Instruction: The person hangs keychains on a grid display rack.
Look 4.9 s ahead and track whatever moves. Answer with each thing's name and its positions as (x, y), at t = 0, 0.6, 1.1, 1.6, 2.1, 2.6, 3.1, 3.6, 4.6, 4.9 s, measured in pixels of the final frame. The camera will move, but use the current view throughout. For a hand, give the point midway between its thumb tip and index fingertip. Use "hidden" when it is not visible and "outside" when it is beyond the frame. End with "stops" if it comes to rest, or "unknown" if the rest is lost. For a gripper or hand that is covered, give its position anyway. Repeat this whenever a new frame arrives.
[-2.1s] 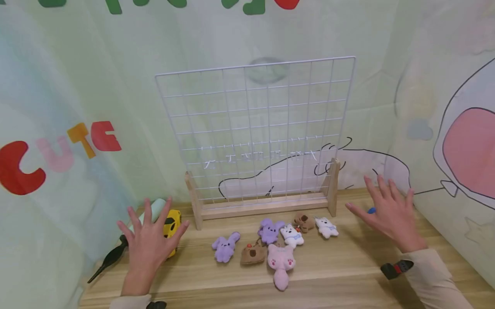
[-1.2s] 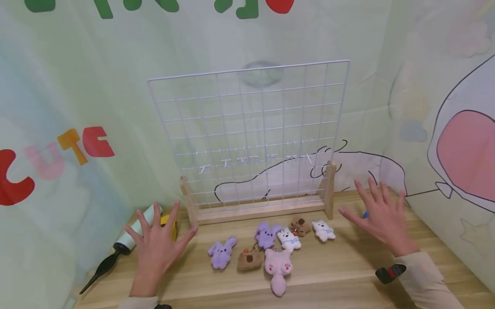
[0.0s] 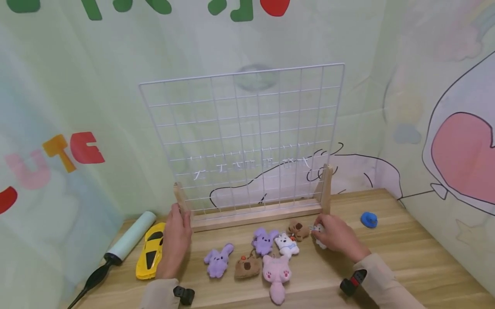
white plush keychain: (319, 235) (316, 228) (316, 193) (312, 187) (309, 188) (300, 177) stops
right hand: (304, 228) (298, 217) (303, 181) (302, 174) (302, 173) (298, 178) (289, 217) (284, 231) (292, 236) (288, 226)

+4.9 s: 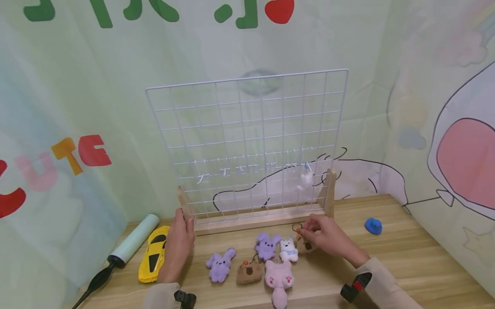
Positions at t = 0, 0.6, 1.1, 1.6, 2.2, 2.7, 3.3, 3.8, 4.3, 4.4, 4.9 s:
brown capybara plush keychain: (306, 243) (298, 213) (299, 193) (300, 190) (296, 192) (292, 186) stops
right hand: (291, 231) (287, 199) (290, 179) (292, 176) (289, 179) (294, 182) (285, 218) (274, 239) (279, 240) (281, 239) (285, 238)

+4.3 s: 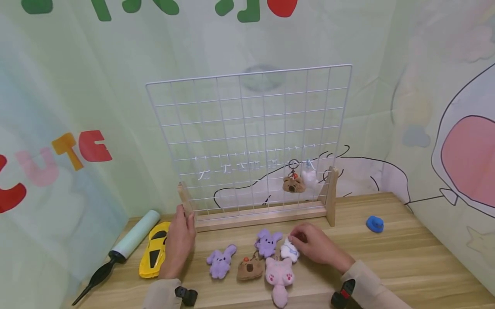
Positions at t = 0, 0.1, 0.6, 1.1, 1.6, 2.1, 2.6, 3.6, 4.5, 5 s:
white plush keychain: (289, 250) (290, 249) (287, 244) (289, 242) (289, 240) (290, 234) (285, 241) (295, 243) (298, 235) (301, 242)
right hand: (280, 238) (282, 237) (286, 235) (288, 237) (288, 230) (281, 225) (276, 227) (279, 245) (280, 235) (287, 228)

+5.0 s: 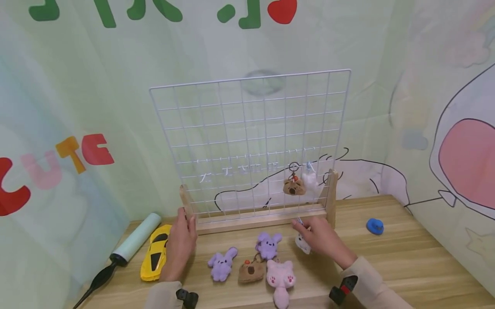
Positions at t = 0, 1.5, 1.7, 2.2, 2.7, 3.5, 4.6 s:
white plush keychain: (302, 244) (279, 200) (276, 195) (271, 192) (275, 182) stops
right hand: (287, 230) (270, 184) (268, 178) (263, 176) (269, 178) (269, 235) (271, 253)

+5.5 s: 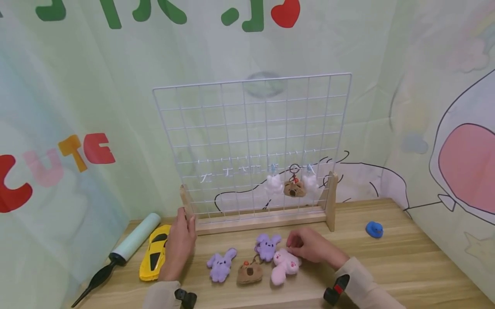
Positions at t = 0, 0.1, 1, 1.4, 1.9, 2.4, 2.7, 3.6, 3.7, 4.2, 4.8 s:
pink plush keychain: (285, 265) (285, 262) (285, 263) (286, 261) (290, 263) (290, 245) (284, 235) (266, 204) (265, 203) (254, 194) (259, 185)
right hand: (279, 248) (281, 247) (285, 248) (286, 249) (285, 246) (280, 221) (275, 212) (263, 183) (261, 181) (253, 175) (256, 174)

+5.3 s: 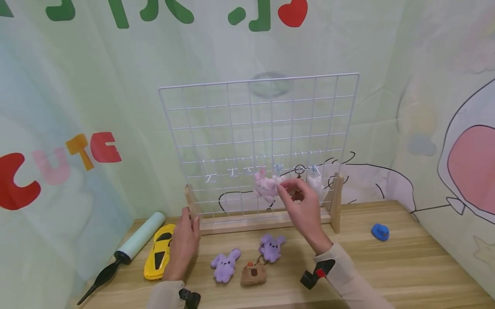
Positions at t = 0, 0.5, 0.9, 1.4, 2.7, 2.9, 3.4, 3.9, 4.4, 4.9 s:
purple bunny plush keychain: (271, 248) (271, 248) (270, 247) (273, 246) (277, 247) (279, 247) (279, 249) (281, 247) (280, 246) (267, 233)
right hand: (269, 187) (269, 223) (261, 237) (261, 248) (261, 247) (262, 247) (262, 251) (269, 248) (266, 245) (260, 220)

